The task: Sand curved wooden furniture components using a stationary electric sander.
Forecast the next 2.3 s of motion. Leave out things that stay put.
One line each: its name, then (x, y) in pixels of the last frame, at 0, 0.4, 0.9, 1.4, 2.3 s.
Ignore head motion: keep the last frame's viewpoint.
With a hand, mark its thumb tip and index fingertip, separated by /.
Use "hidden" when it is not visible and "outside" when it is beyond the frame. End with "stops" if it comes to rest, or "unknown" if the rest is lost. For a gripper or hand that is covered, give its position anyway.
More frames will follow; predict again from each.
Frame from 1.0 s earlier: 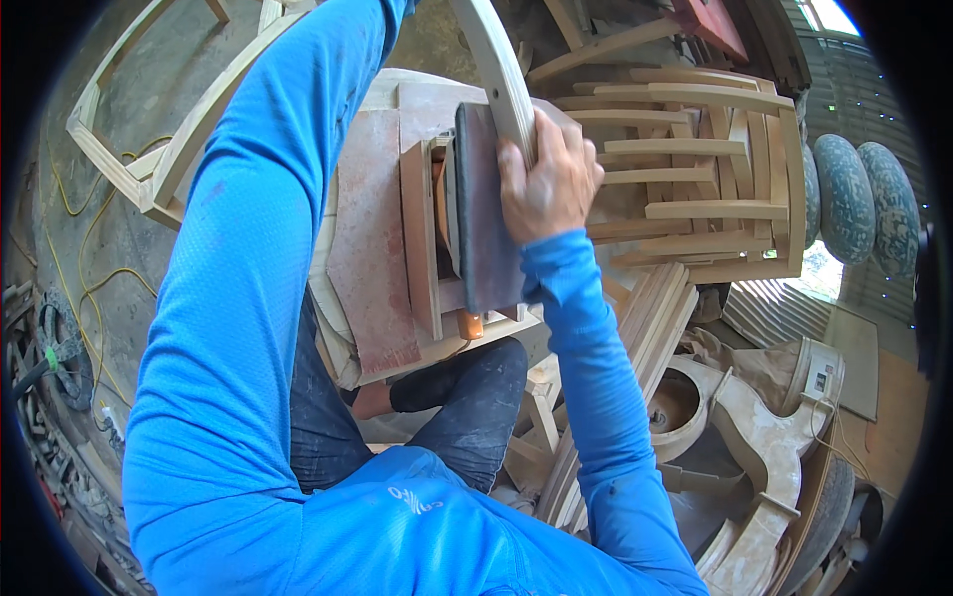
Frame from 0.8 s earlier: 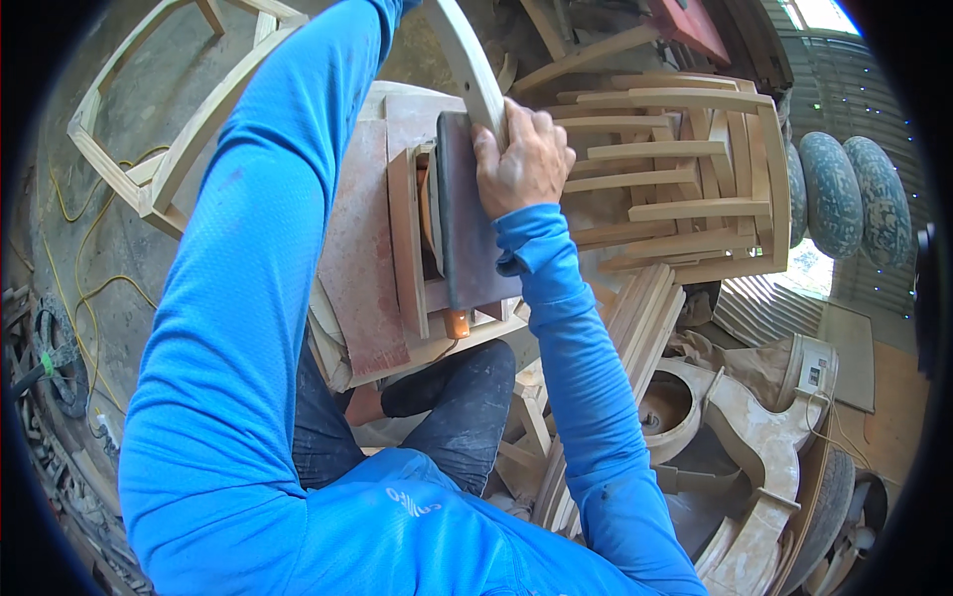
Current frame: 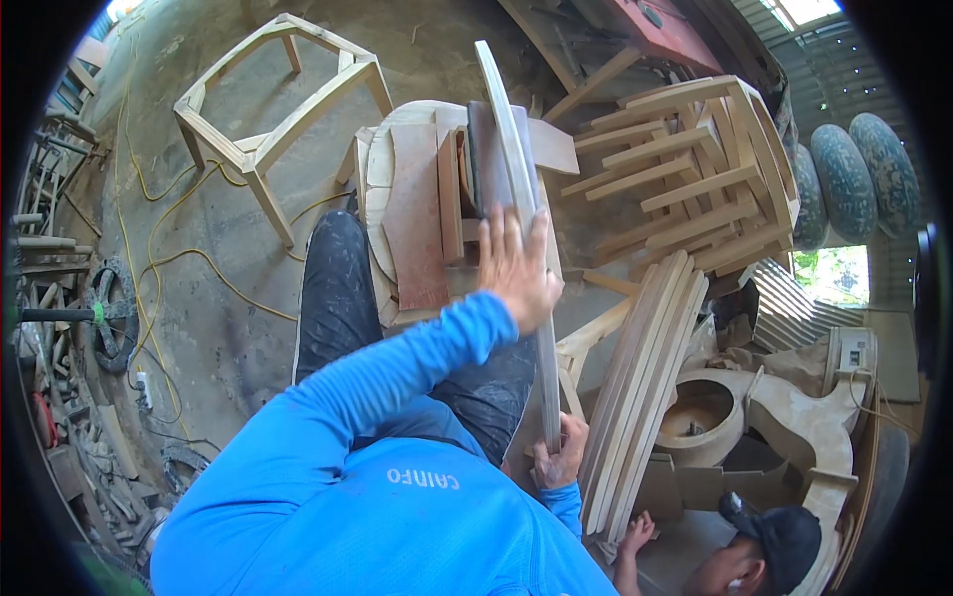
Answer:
curved wooden slat: (536, 238) (523, 214) (523, 239) (488, 261) (657, 383)
left hand: (546, 273)/(535, 207) (536, 259)/(516, 194) (483, 242)/(469, 206) (469, 138)/(482, 151) (687, 274)/(676, 292)
right hand: (542, 433)/(562, 409) (548, 386)/(560, 353) (518, 288)/(533, 266) (528, 439)/(547, 424) (635, 429)/(665, 423)

